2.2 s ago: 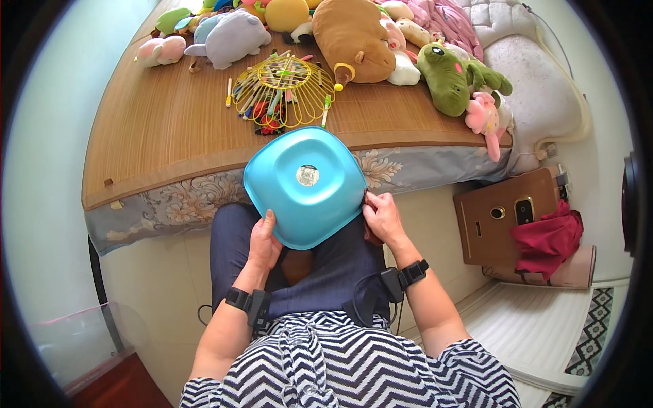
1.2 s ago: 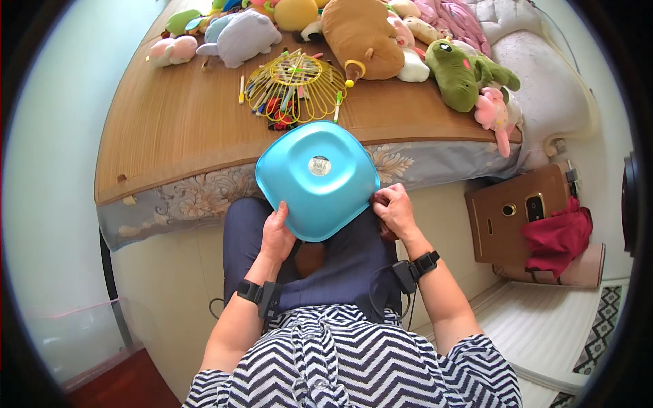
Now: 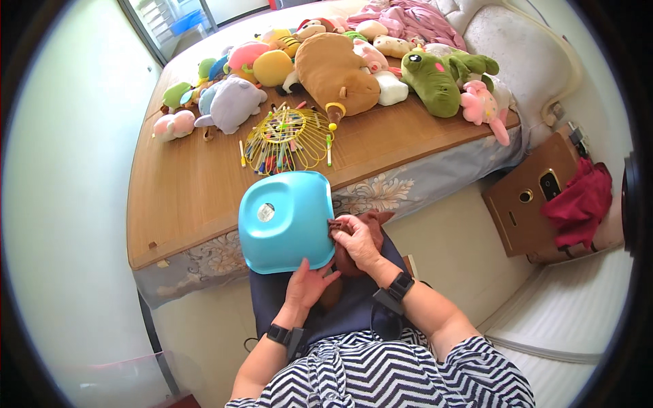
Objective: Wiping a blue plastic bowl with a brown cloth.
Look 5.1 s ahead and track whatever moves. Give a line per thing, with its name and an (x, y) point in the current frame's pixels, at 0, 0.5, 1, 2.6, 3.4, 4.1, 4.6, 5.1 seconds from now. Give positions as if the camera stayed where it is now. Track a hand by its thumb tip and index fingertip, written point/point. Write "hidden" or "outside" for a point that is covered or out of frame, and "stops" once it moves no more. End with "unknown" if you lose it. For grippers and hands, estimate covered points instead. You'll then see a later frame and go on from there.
blue plastic bowl: (284, 221) (272, 227) (272, 227) (264, 228) (268, 226) (266, 228) (265, 228) (277, 228)
brown cloth: (359, 243) (353, 247) (346, 222) (283, 208) (328, 222) (329, 244) (326, 247) (336, 226)
left hand: (302, 258)/(317, 246) (294, 259)/(305, 245) (298, 259)/(307, 246) (294, 256)/(302, 244) (297, 256)/(303, 245) stops
right hand: (334, 230)/(334, 220) (327, 247)/(328, 242) (321, 203)/(327, 194) (284, 209)/(285, 204) (310, 195)/(315, 191) (315, 219)/(318, 214) (317, 223)/(322, 219) (326, 200)/(322, 203)

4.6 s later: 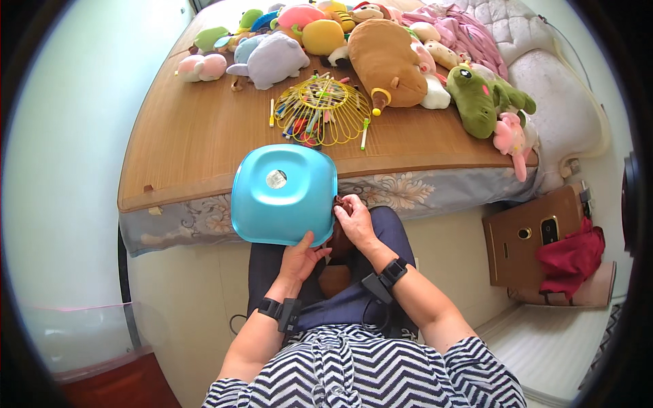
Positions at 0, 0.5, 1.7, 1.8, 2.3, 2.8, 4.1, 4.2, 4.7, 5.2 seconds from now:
blue plastic bowl: (284, 194) (297, 197) (287, 195) (286, 195) (283, 195) (282, 195) (281, 194) (281, 194) (280, 195) (285, 193)
brown cloth: (340, 230) (356, 211) (347, 241) (343, 244) (344, 236) (331, 230) (339, 222) (341, 221) (333, 225) (348, 229)
right hand: (337, 202)/(343, 200) (354, 182)/(349, 183) (350, 214)/(349, 212) (342, 218)/(342, 216) (343, 204)/(350, 201) (328, 236)/(326, 230) (338, 220)/(335, 216) (340, 218)/(337, 214) (334, 229)/(329, 221) (355, 198)/(353, 193)

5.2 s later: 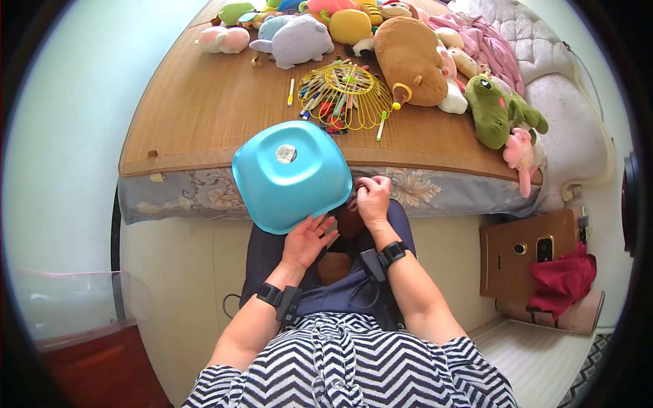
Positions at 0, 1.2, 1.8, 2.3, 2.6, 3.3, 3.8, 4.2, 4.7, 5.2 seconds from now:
blue plastic bowl: (291, 174) (290, 175) (291, 176) (291, 175) (287, 176) (294, 177) (272, 183) (275, 183) stops
brown cloth: (350, 218) (339, 217) (349, 211) (346, 212) (348, 175) (367, 188) (335, 219) (334, 215) (337, 205) (340, 218)
right hand: (360, 188)/(359, 182) (342, 201)/(353, 195) (361, 182)/(366, 176) (357, 181)/(367, 178) (352, 153)/(374, 138) (370, 171)/(370, 165) (334, 205)/(334, 201) (333, 217)/(339, 200) (337, 202)/(348, 190) (335, 200)/(339, 192)

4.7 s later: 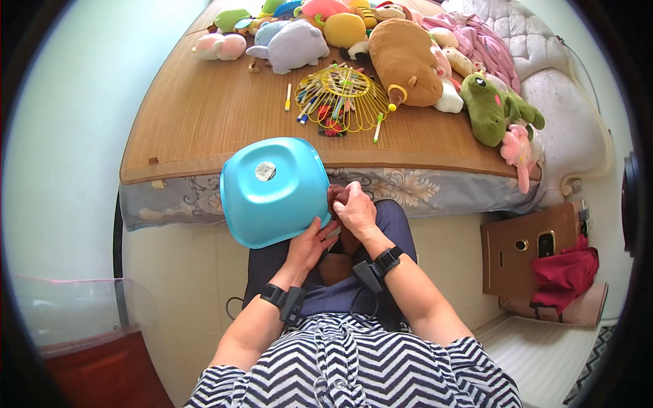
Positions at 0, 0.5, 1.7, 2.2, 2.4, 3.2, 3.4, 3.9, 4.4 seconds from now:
blue plastic bowl: (274, 191) (277, 190) (282, 190) (290, 189) stops
brown cloth: (339, 206) (342, 219) (345, 209) (355, 189) (351, 209) (343, 161) (343, 168) (336, 142) (347, 180)
left hand: (317, 218)/(323, 211) (321, 220)/(326, 213) (323, 223)/(328, 217) (325, 228)/(331, 222) stops
right hand: (339, 203)/(349, 191) (336, 202)/(340, 193) (335, 184)/(338, 183) (353, 161)/(352, 166) (344, 185)/(345, 185) (336, 158)/(348, 162) (338, 155)/(350, 160) (328, 147)/(344, 141) (331, 160)/(333, 153)

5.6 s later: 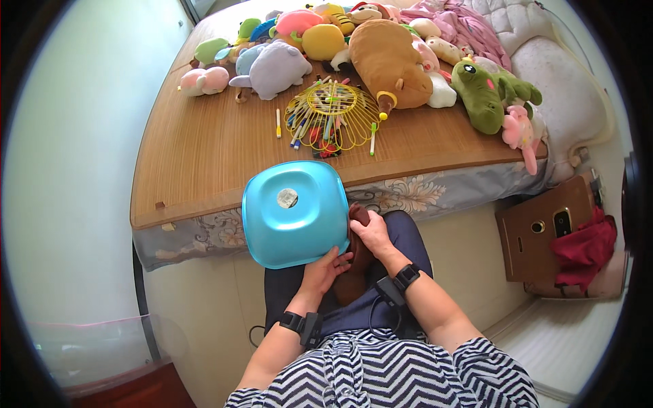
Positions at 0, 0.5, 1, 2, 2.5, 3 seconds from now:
brown cloth: (356, 245) (352, 201) (323, 197) (360, 222) (348, 222) (349, 226)
right hand: (351, 219)/(355, 216) (344, 183)/(352, 181) (319, 203)/(327, 186) (350, 196)/(355, 199) (343, 204)/(353, 204) (341, 212)/(351, 208)

